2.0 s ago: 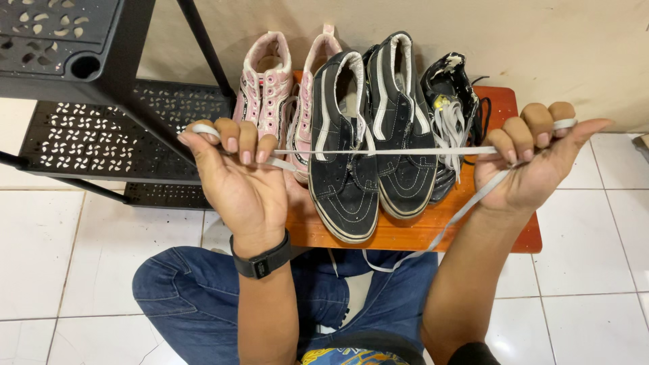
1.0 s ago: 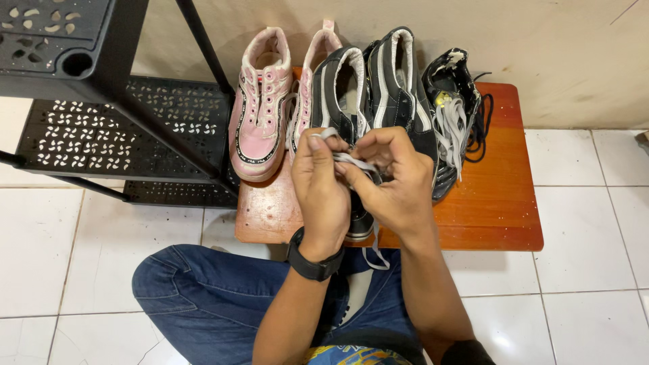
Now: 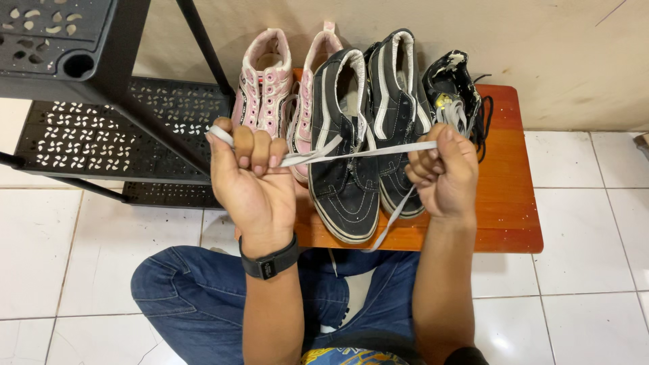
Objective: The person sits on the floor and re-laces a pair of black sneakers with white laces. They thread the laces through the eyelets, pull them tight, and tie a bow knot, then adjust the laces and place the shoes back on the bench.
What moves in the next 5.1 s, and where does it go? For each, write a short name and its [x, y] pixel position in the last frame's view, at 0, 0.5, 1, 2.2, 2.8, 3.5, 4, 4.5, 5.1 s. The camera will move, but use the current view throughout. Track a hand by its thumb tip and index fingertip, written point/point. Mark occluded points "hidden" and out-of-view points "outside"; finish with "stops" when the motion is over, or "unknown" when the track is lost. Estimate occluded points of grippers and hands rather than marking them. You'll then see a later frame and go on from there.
white shoelace: [340, 154] [345, 150] [360, 186] [336, 172] [315, 168] [321, 177] [358, 141] [337, 146] [318, 153]
left hand: [207, 131]/[226, 129] [184, 131]/[195, 130] [291, 121]/[313, 130] [300, 144]/[325, 156] [200, 122]/[231, 129] [216, 123]/[245, 133] [331, 133]/[354, 133] [349, 130]/[363, 144] [332, 137]/[344, 159]
right hand: [451, 126]/[438, 161] [535, 117]/[503, 156] [428, 136]/[424, 151] [330, 191]/[324, 157] [419, 149]/[422, 177] [519, 151]/[500, 171] [366, 162]/[354, 139] [359, 170]/[360, 152] [343, 188]/[330, 198]

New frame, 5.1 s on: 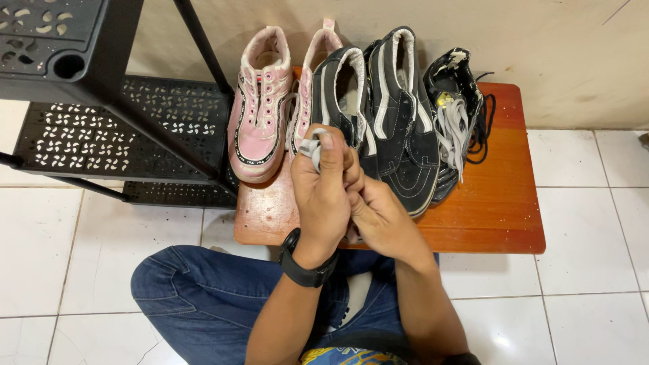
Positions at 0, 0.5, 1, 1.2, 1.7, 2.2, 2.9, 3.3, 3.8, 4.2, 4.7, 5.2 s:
white shoelace: [315, 152] [343, 192] [377, 164] [375, 159] [405, 167] [473, 119] [443, 125] [440, 130] [448, 134] [406, 115] [366, 109] [335, 105]
white shoelace: [453, 132] [453, 132] [453, 132] [453, 132] [453, 132] [453, 132] [446, 112] hidden hidden hidden hidden hidden
black sneaker with white stripe: [341, 114] [341, 114] [341, 114] [341, 114] [341, 114] [341, 114] [346, 132] [346, 140] [338, 142] [280, 117] [259, 101] [253, 110]
black sneaker with white stripe: [402, 122] [402, 122] [402, 122] [402, 122] [402, 122] [402, 122] [402, 122] [399, 121] [395, 129] [349, 105] [318, 101] [323, 95]
left hand: [330, 136]/[342, 159] [263, 153]/[296, 182] [383, 194]/[379, 190] [378, 181]/[375, 181] [395, 206]/[409, 149] [413, 187]/[398, 147] [355, 161]/[299, 121] [349, 157]/[303, 124] [342, 162]/[295, 124] [282, 138]/[233, 92] [269, 120]/[225, 87] [284, 148]/[260, 110]
right hand: [342, 187]/[329, 197] [370, 183]/[368, 206] [387, 160]/[364, 163] [380, 158]/[367, 151] [398, 173]/[391, 151] [467, 116]/[474, 103] [429, 126]/[448, 117] [414, 130]/[435, 131] [423, 127]/[424, 130] [380, 109]/[375, 109] [351, 108]/[361, 113] [325, 99]/[320, 96]

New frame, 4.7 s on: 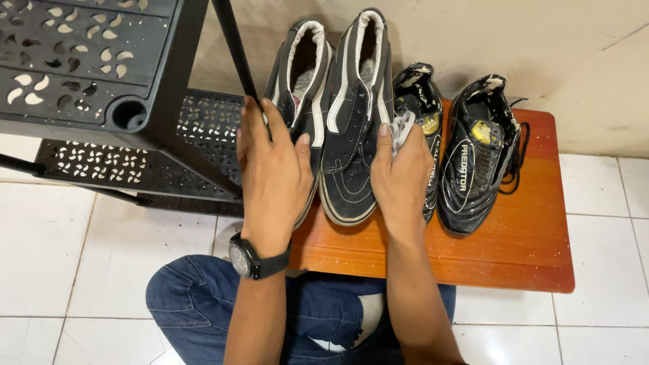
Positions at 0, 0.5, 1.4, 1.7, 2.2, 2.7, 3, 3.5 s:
white shoelace: [402, 130] [376, 126] [359, 148] [362, 152] [410, 180] [426, 191] [398, 208] [381, 212]
left hand: [304, 136]/[262, 100] [324, 171]/[302, 130] [364, 186]/[341, 143] [363, 183]/[364, 150] [409, 202]/[410, 179] [419, 221]/[425, 192] [392, 241]/[398, 211] [386, 260]/[383, 219]
right hand: [387, 127]/[396, 133] [366, 120]/[360, 115] [373, 158]/[369, 134] [411, 180]/[408, 151] [387, 189]/[423, 144] [398, 185]/[435, 142] [390, 198]/[436, 144] [394, 221]/[390, 195]

